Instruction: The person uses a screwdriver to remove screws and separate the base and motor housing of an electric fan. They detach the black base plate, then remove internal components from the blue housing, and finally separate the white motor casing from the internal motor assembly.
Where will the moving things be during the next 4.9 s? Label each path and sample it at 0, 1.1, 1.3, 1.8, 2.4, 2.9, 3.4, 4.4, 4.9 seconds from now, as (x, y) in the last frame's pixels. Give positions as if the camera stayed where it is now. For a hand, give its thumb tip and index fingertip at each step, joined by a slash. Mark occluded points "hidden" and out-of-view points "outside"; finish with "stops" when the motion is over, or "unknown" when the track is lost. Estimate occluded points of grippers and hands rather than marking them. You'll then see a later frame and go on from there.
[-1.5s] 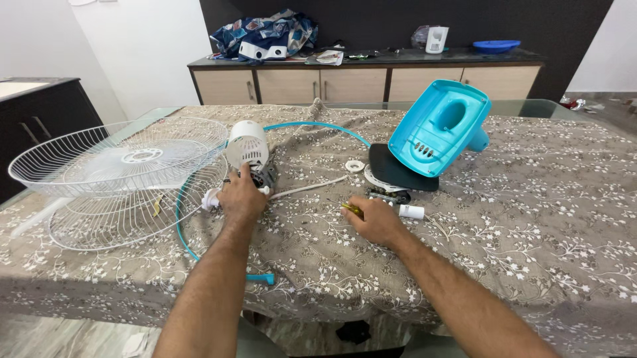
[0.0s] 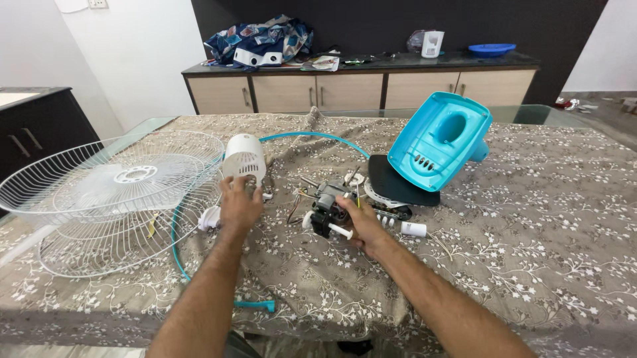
white motor casing: (244, 160) (282, 177) (301, 190) (308, 210) (283, 211) (318, 211) (324, 208) (316, 216) (317, 219)
metal fan motor assembly: (330, 206) (339, 202) (356, 202) (361, 199) (348, 197) (372, 187) (359, 189) (354, 214) (354, 215)
yellow-handled screwdriver: (358, 200) hidden hidden hidden (378, 204) (385, 213) (381, 207) (368, 204) hidden
left hand: (258, 190)/(245, 180) (287, 212)/(262, 190) (307, 231)/(293, 207) (305, 255)/(290, 185) (274, 242)/(269, 183) (317, 242)/(300, 188) (331, 240)/(299, 190) (309, 250)/(296, 199) (310, 252)/(297, 201)
right hand: (338, 199)/(339, 207) (356, 198)/(349, 208) (372, 196)/(363, 215) (380, 192)/(363, 208) (358, 203)/(360, 204) (374, 192)/(356, 205) (357, 202)/(357, 207) (353, 201)/(350, 217) (354, 194)/(350, 219)

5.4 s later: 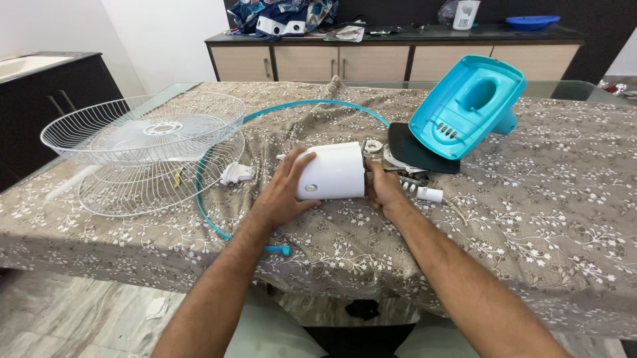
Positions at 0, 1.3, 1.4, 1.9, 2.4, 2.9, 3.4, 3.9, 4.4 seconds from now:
white motor casing: (331, 172) (322, 170) (322, 172) (326, 180) (322, 183) (324, 182) (323, 183) (323, 183) (319, 175)
metal fan motor assembly: (367, 176) (356, 170) (357, 172) (358, 172) (356, 170) stops
left hand: (319, 204)/(311, 154) (317, 184)/(291, 137) (314, 187)/(293, 142) (337, 181)/(322, 131) (343, 178)/(333, 138) (349, 174)/(335, 128) (349, 175)/(333, 129) (349, 173)/(330, 152) (322, 186)/(307, 128)
right hand: (370, 163)/(363, 169) (350, 171)/(346, 155) (348, 174)/(344, 155) (349, 180)/(348, 160) stops

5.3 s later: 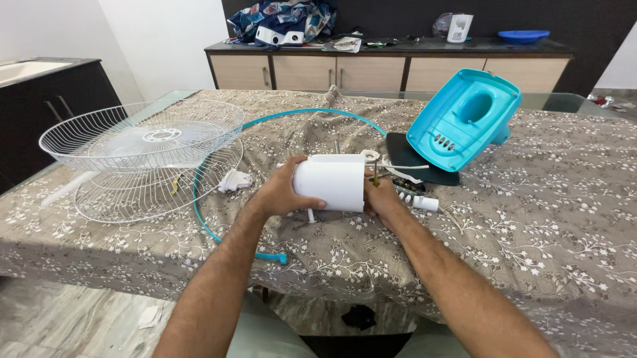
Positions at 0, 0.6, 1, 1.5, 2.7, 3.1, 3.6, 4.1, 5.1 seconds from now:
white motor casing: (329, 183) (330, 175) (330, 179) (320, 165) (322, 179) (318, 178) (321, 180) (310, 174) (315, 170)
metal fan motor assembly: (367, 179) (367, 176) (367, 177) (348, 168) (323, 149) (322, 147) (325, 148) (307, 151) (313, 153)
yellow-handled screwdriver: (376, 179) (379, 173) (377, 177) (368, 167) (333, 141) (329, 142) (341, 136) (367, 170) (347, 194)
black base plate: (417, 163) (417, 163) (417, 163) (417, 163) (417, 163) (417, 163) (417, 163) (417, 163) (430, 161)
left hand: (322, 207)/(304, 157) (327, 193)/(300, 157) (323, 207)/(302, 151) (322, 195)/(291, 149) (323, 186)/(300, 160) (288, 169)/(251, 118) (336, 170)/(314, 127) (311, 174)/(299, 150) (317, 178)/(303, 150)
right hand: (358, 176)/(355, 184) (366, 165)/(364, 189) (364, 171)/(361, 191) (350, 158)/(344, 153) (321, 154)/(332, 156) (317, 153)/(331, 152) (323, 142)/(334, 142) (364, 173)/(366, 172) (390, 166)/(392, 157)

